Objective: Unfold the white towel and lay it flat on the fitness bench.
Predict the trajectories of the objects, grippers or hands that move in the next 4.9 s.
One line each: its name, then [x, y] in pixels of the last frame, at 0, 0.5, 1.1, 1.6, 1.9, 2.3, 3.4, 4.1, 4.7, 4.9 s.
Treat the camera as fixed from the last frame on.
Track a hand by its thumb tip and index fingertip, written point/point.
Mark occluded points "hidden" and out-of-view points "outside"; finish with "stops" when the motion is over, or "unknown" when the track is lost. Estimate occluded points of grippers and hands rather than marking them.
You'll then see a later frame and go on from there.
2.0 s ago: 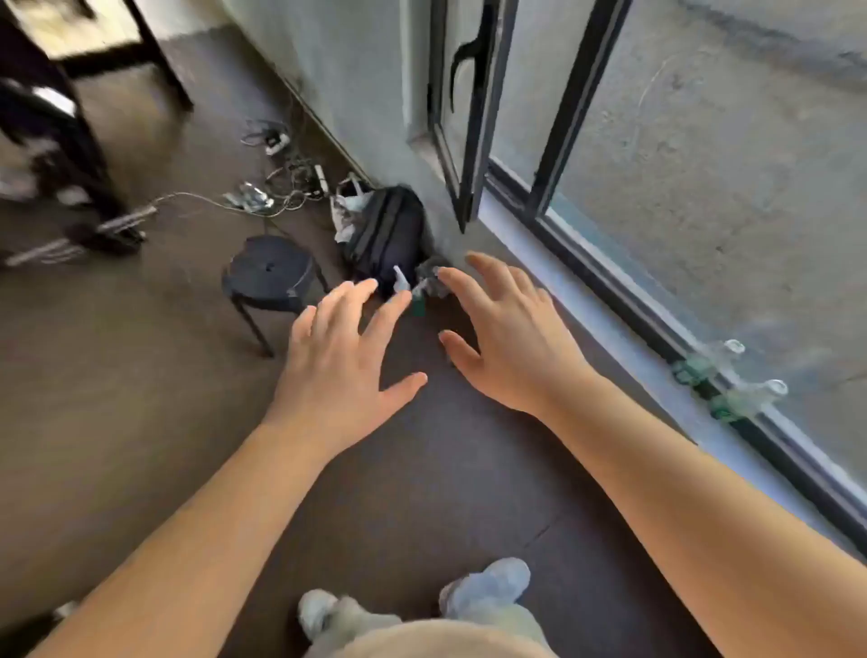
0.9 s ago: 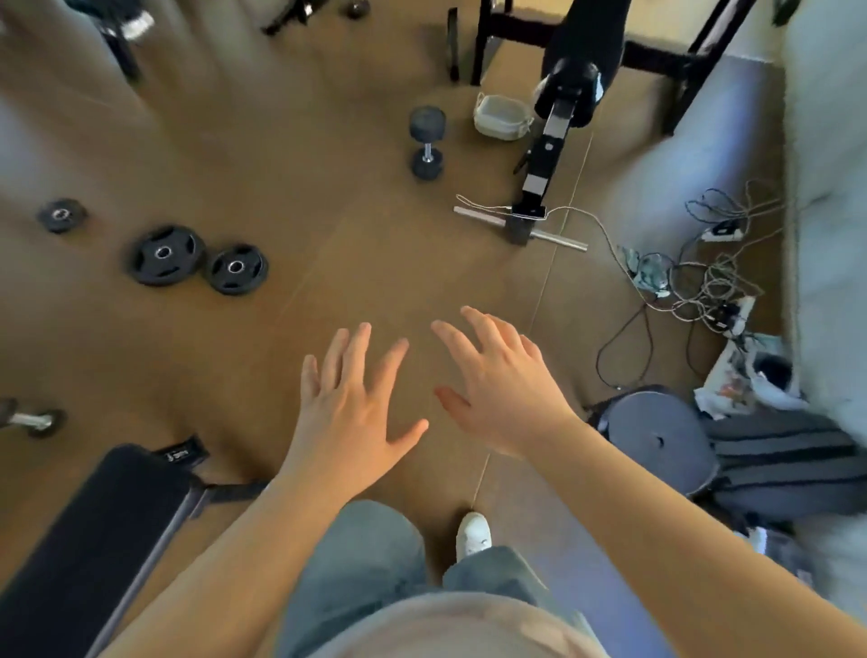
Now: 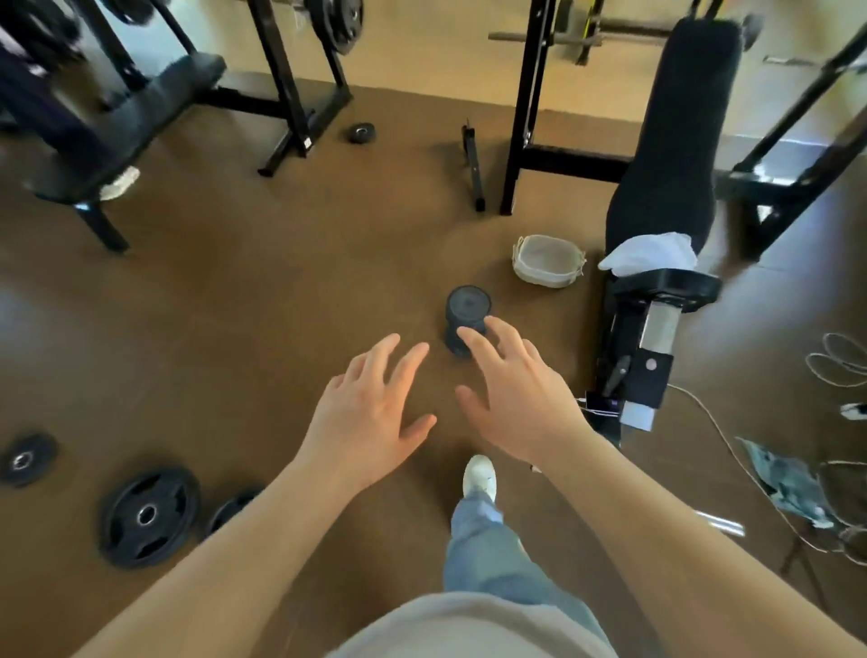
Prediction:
left hand: [435, 415]/[418, 341] [448, 157]/[457, 121] [527, 82]/[551, 63] [646, 105]/[678, 89] [678, 152]/[706, 147] [660, 219]/[682, 221] [681, 221]/[688, 227] [664, 242]/[679, 221] [664, 242]/[671, 238] [679, 231]/[673, 229]
right hand: [458, 382]/[464, 322] [484, 141]/[492, 103] [547, 80]/[576, 60] [663, 115]/[689, 108] [692, 175]/[716, 176] [668, 232]/[686, 238] [678, 239]/[686, 237] [681, 229]/[685, 228] [676, 239]/[692, 242] [692, 226]/[699, 244]

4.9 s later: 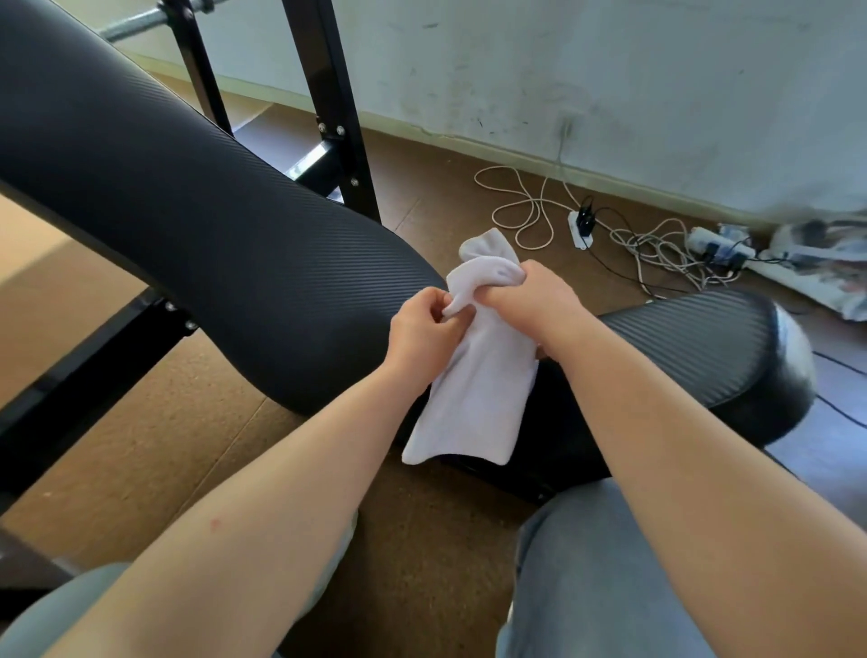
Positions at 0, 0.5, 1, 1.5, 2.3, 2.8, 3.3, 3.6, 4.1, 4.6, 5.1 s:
white towel: [481, 366] [464, 348] [467, 382] [469, 383] [482, 361] [417, 397] [227, 540] [215, 583] [225, 417] [262, 326] [286, 145]
left hand: [466, 306]/[459, 316] [458, 286]/[469, 281] [451, 355]/[455, 320] [459, 352]/[457, 323] [438, 287]/[432, 313] [296, 264]/[314, 270] [135, 273]/[135, 295] [131, 380]/[116, 360] [151, 377]/[174, 362] outside unknown
right hand: [474, 279]/[499, 285] [503, 258]/[496, 257] [483, 335]/[514, 286] [517, 326]/[520, 336] [501, 278]/[482, 245] [435, 352]/[448, 335] [151, 391]/[115, 262] [15, 181]/outside outside/[19, 20] outside unknown

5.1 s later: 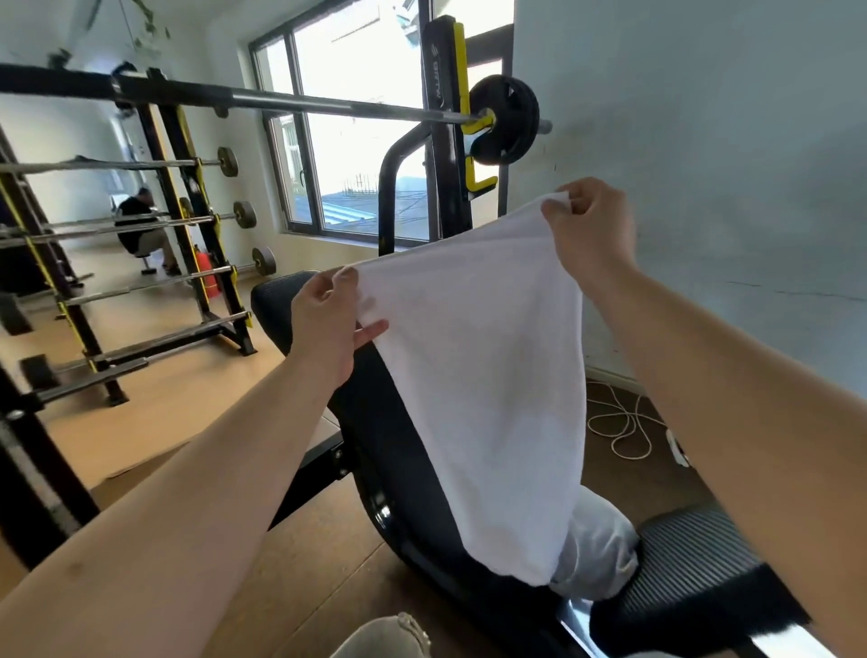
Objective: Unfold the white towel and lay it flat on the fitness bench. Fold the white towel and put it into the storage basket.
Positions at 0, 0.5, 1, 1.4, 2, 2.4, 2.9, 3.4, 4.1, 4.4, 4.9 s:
white towel: [490, 380] [429, 381] [404, 390] [387, 392] [382, 394] [380, 398] [400, 404] [406, 400] [406, 401] [409, 397] [413, 395]
left hand: [351, 269]/[352, 267] [315, 307]/[313, 308] [296, 323]/[295, 325] [282, 320]/[278, 328] [344, 351]/[320, 323] [339, 348]/[308, 321] [371, 371]/[355, 346] [429, 435]/[417, 409] [457, 542]/[452, 534] [451, 505]/[456, 505] [451, 503]/[451, 509]
right hand: [557, 194]/[553, 192] [440, 257]/[437, 259] [403, 286]/[401, 288] [363, 318]/[374, 293] [340, 323]/[353, 300] [344, 319]/[359, 302] [383, 343]/[395, 326] [465, 421]/[470, 394] [527, 472]/[518, 465] [530, 432]/[523, 427] [535, 415]/[522, 402]

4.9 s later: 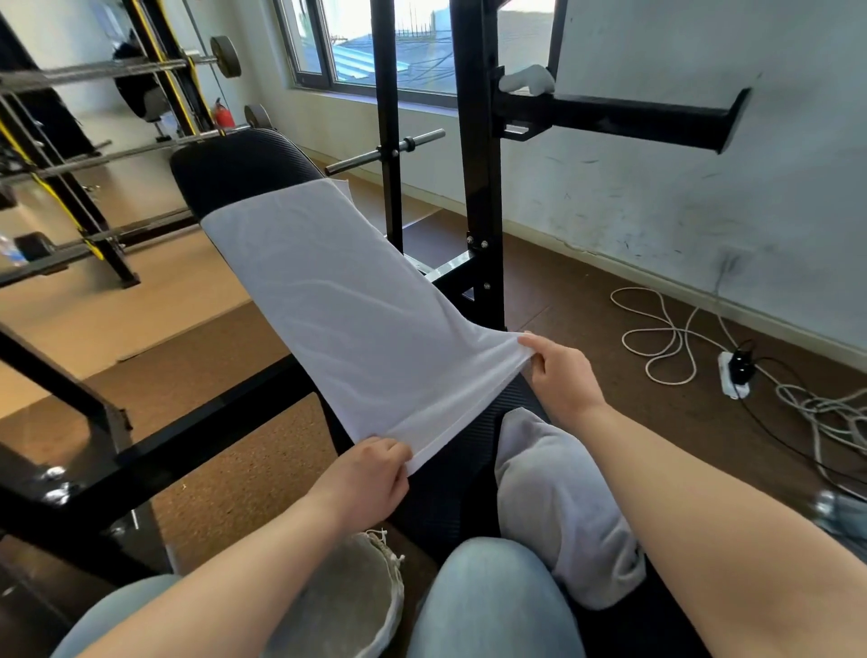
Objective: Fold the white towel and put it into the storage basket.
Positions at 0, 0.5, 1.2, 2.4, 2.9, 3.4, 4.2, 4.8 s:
white towel: [363, 319] [369, 331] [357, 321] [340, 289] [333, 293] [337, 287] [284, 233] [252, 329]
left hand: [400, 464]/[399, 471] [407, 485]/[403, 483] [392, 416]/[397, 410] [233, 226]/[233, 229] [227, 229]/[216, 220] [238, 232]/[231, 221] [160, 186]/[160, 189] [49, 262]/[50, 251]
right hand: [535, 353]/[521, 333] [546, 425]/[536, 383] [529, 347]/[509, 339] [382, 184]/[383, 186] [348, 205]/[351, 208] [359, 188]/[358, 188] [379, 121]/[377, 115] [381, 180]/[384, 174]

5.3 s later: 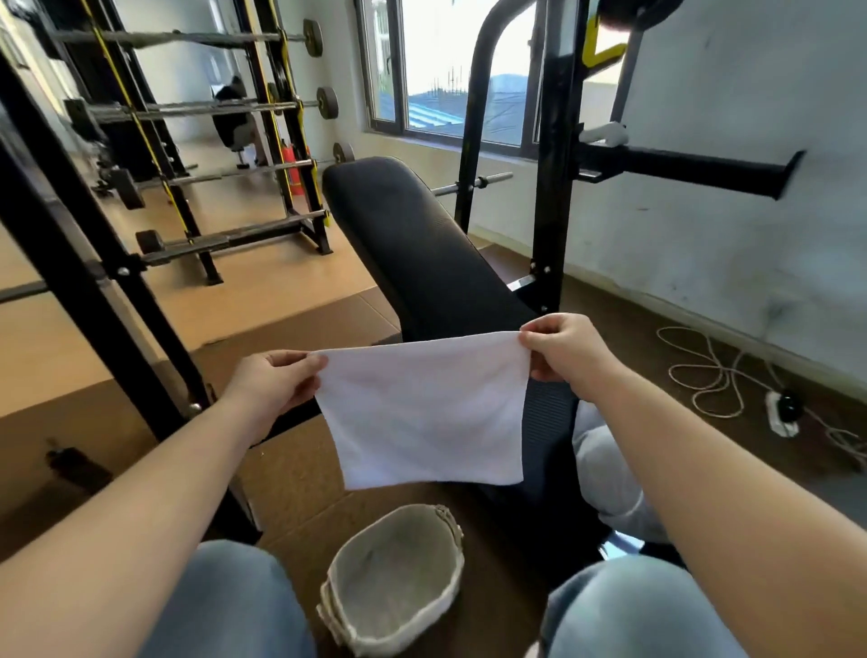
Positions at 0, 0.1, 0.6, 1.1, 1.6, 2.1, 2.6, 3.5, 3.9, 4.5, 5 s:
white towel: [427, 410] [420, 423] [383, 450] [377, 452] [392, 457] [400, 466] [399, 466] [397, 477] [389, 478] [395, 462] [397, 453]
left hand: [325, 357]/[320, 360] [322, 366]/[316, 372] [344, 400]/[344, 402] [369, 397]/[369, 401] [383, 399]/[396, 414] [375, 417]/[365, 409] [363, 449]/[376, 435] [346, 445]/[360, 439] [340, 444]/[353, 432] [371, 458]/[379, 441] [368, 438]/[372, 421]
right hand: [520, 335]/[519, 337] [511, 354]/[509, 356] [423, 389]/[421, 385] [377, 401]/[376, 391] [386, 416]/[388, 402] [409, 424]/[402, 415] [410, 432]/[401, 425] [424, 444]/[408, 438] [418, 453]/[400, 443] [432, 424]/[429, 415] [431, 415]/[430, 407]

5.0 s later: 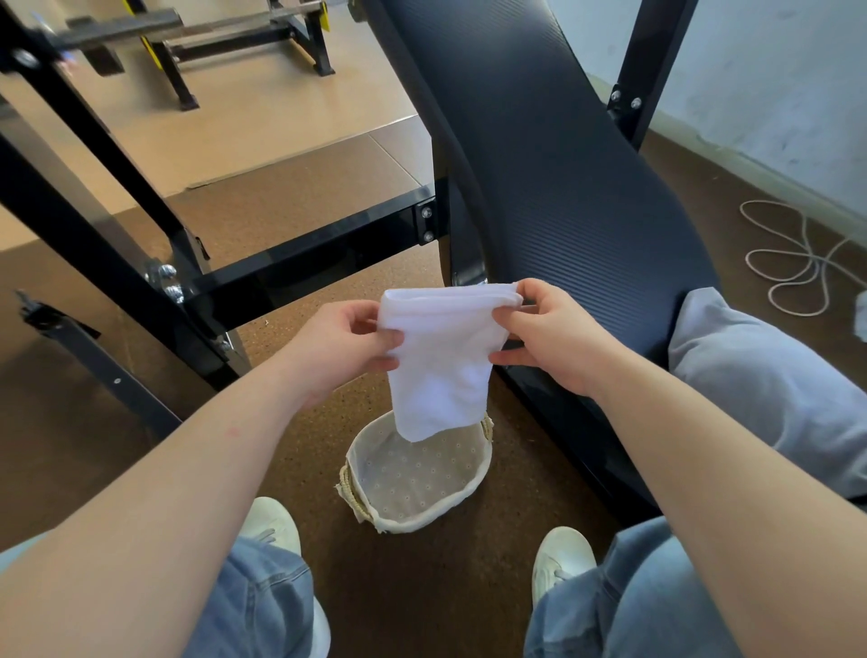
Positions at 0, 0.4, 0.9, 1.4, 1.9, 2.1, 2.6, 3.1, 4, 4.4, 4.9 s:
white towel: [440, 358] [429, 362] [438, 344] [434, 340] [437, 354] [442, 363] [444, 351] [440, 338] [441, 333] [436, 317] [435, 311]
left hand: [400, 337]/[405, 313] [379, 301]/[376, 297] [398, 345]/[403, 304] [393, 323]/[387, 308] [392, 298]/[384, 273] [391, 303]/[387, 291] [412, 337]/[401, 281] [399, 332]/[400, 285] [413, 373]/[408, 300] [398, 341]/[402, 292] [389, 312]/[400, 292]
right hand: [492, 310]/[489, 297] [490, 322]/[489, 289] [491, 337]/[474, 302] [480, 331]/[472, 305] [487, 301]/[491, 275] [491, 298]/[482, 291] [481, 317]/[461, 293] [483, 331]/[475, 283] [475, 369]/[458, 302] [484, 341]/[463, 294] [474, 319]/[472, 268]

